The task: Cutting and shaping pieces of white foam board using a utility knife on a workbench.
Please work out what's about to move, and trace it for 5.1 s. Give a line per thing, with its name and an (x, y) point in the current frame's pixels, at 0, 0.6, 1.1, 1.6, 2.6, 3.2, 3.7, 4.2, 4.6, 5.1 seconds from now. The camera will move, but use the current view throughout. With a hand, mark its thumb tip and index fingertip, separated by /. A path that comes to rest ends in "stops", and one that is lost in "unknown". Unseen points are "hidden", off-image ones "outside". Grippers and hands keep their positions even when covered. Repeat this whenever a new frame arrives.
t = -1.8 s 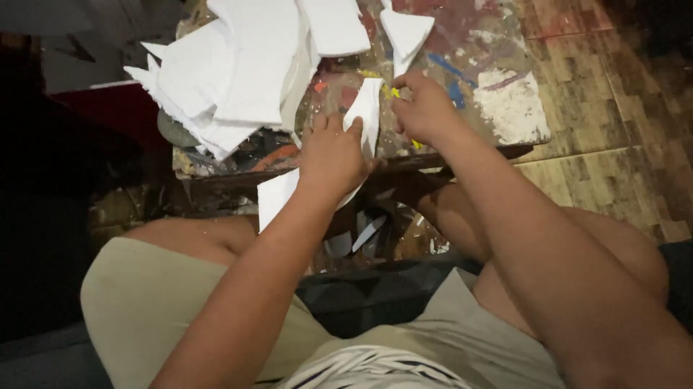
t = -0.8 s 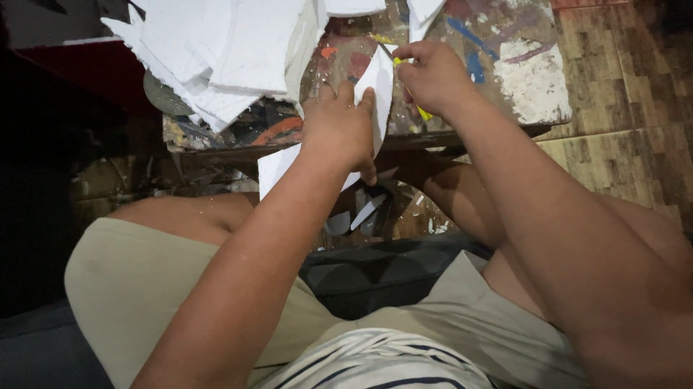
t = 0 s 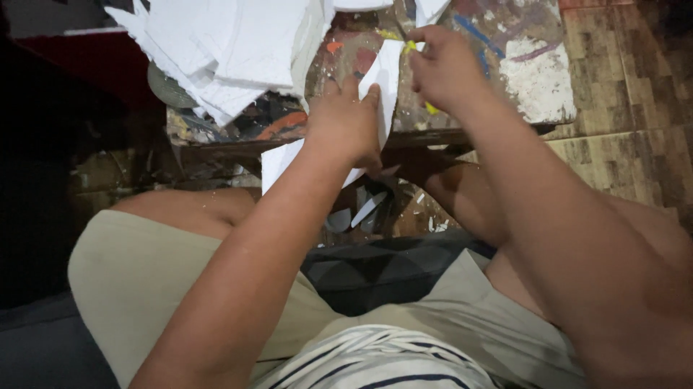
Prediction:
curved white foam piece: (357, 138) (384, 142) (354, 169) (354, 169) (360, 167) (356, 162) (349, 164) (352, 157) (351, 158) (349, 152)
yellow utility knife: (412, 54) (463, 20) (420, 59) (409, 74) (401, 110) (458, 65) (406, 72) (398, 79) (416, 60) (408, 76)
left hand: (386, 176)/(373, 81) (435, 105)/(400, 43) (376, 102)/(375, 83) (374, 101)/(375, 91) (370, 106)/(371, 95) (368, 104)/(363, 73) (391, 167)/(364, 87) (385, 177)/(364, 85) (385, 180)/(366, 87) (387, 170)/(362, 83)
right hand: (412, 58)/(409, 38) (442, 7)/(443, 32) (417, 71)/(418, 50) (405, 85)/(398, 71) (402, 116)/(398, 112) (464, 64)/(461, 37) (409, 77)/(396, 61) (396, 85)/(391, 67) (418, 57)/(405, 40) (409, 82)/(398, 60)

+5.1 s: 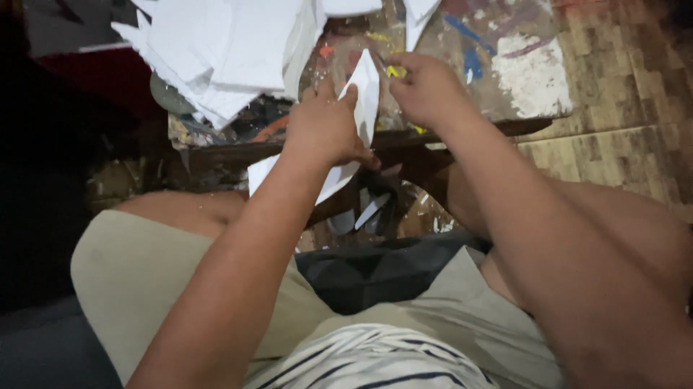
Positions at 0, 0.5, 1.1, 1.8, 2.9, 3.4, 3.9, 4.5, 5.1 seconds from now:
yellow utility knife: (396, 76) (385, 76) (382, 78) (378, 79) (391, 91) (394, 96) (393, 95) (392, 96) (393, 101)
right hand: (397, 81)/(387, 60) (384, 81)/(377, 59) (382, 85)/(375, 61) (380, 87)/(376, 67) (383, 80)/(373, 68) (376, 77)/(373, 67) (382, 78)/(373, 71) (379, 81)/(373, 70) (380, 87)/(374, 76)

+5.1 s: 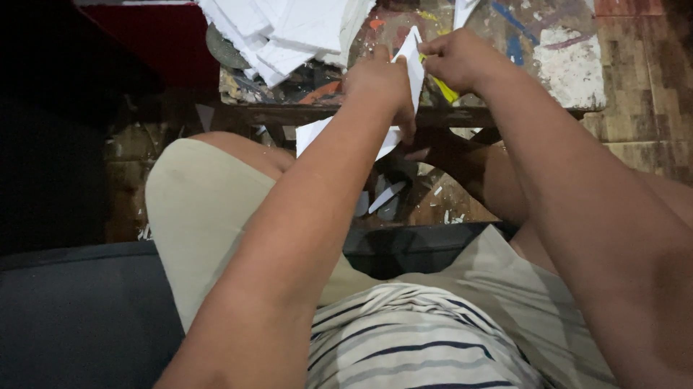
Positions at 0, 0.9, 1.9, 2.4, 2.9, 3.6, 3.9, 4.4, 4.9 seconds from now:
curved white foam piece: (389, 119) (389, 117) (388, 117) (388, 117) (388, 116) (386, 122) (385, 125) (380, 129) (394, 121)
yellow utility knife: (436, 79) (436, 86) (437, 92) (438, 101) (434, 119) (486, 137) (461, 80) (427, 73) hidden
left hand: (412, 144)/(397, 58) (412, 143)/(399, 55) (413, 144)/(399, 52) (412, 142)/(398, 53) (414, 142)/(399, 52) (411, 143)/(400, 52) (411, 138)/(395, 58) (424, 133)/(375, 55) (452, 119)/(389, 32)
right hand: (426, 62)/(420, 52) (427, 72)/(423, 59) (427, 79)/(424, 66) (428, 88)/(425, 74) (428, 102)/(420, 89) (480, 111)/(472, 107) (454, 73)/(448, 67) (426, 66)/(428, 72) (433, 71)/(430, 72)

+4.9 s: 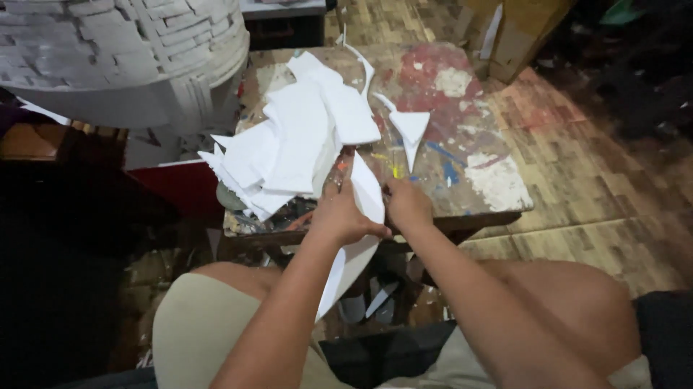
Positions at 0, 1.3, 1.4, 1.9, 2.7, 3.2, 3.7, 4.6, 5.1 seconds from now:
curved white foam piece: (355, 238) (365, 197) (366, 198) (362, 211) (358, 237) (359, 238) stops
yellow utility knife: hidden (429, 149) (417, 159) (387, 191) (400, 223) (385, 216) stops
left hand: (396, 234)/(345, 175) (349, 129)/(337, 135) (349, 129)/(337, 136) (352, 148)/(340, 152) (363, 190)/(353, 176) (363, 192)/(352, 179) (364, 194)/(360, 183) stops
right hand: (387, 194)/(386, 193) (427, 169)/(424, 128) (413, 187)/(408, 177) (390, 194)/(384, 185) (401, 226)/(397, 212) (387, 222)/(384, 208) (382, 216)/(378, 204) (382, 224)/(382, 220) (384, 225)/(383, 219)

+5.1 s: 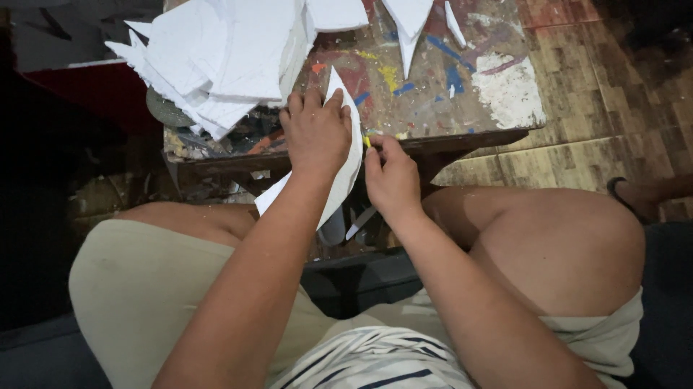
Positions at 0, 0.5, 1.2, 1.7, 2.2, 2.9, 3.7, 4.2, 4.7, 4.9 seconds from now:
left hand: (345, 108)/(339, 96) (346, 109)/(339, 96) (345, 108)/(339, 96) (345, 110)/(339, 93) (344, 109)/(339, 91) (343, 109)/(340, 96) (345, 110)/(339, 97) (368, 164)/(329, 105) (356, 168)/(330, 108) (359, 176)/(331, 110)
right hand: (370, 150)/(369, 142) (370, 149)/(368, 139) (370, 154)/(365, 144) (372, 153)/(362, 145) (372, 148)/(361, 143) (372, 153)/(367, 145) (374, 148)/(371, 143) (379, 146)/(377, 133) (377, 145)/(374, 125) (371, 152)/(367, 135)

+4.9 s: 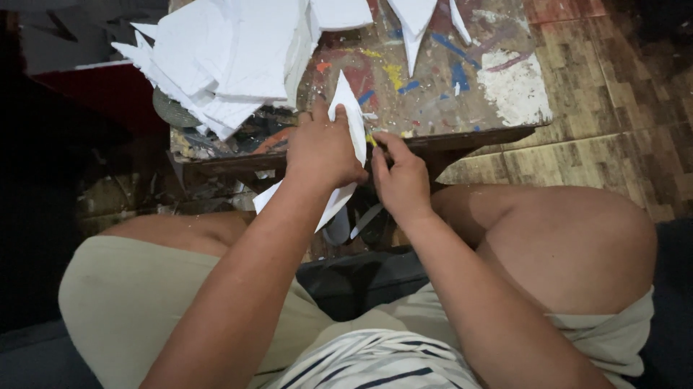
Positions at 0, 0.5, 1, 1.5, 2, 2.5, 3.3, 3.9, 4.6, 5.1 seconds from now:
yellow utility knife: (372, 142) (372, 144) (372, 151) (373, 151) (373, 150) (372, 146) (372, 143) (391, 122) (378, 134) (370, 113)
left hand: (365, 175)/(337, 109) (364, 183)/(339, 113) stops
right hand: (377, 151)/(373, 134) (378, 151)/(372, 136) (378, 159)/(373, 144) (377, 159)/(371, 144) (379, 156)/(374, 140) (377, 152)/(373, 139) (378, 146)/(371, 136) (393, 127)/(394, 117) (380, 147)/(381, 127) (371, 122)/(370, 107)

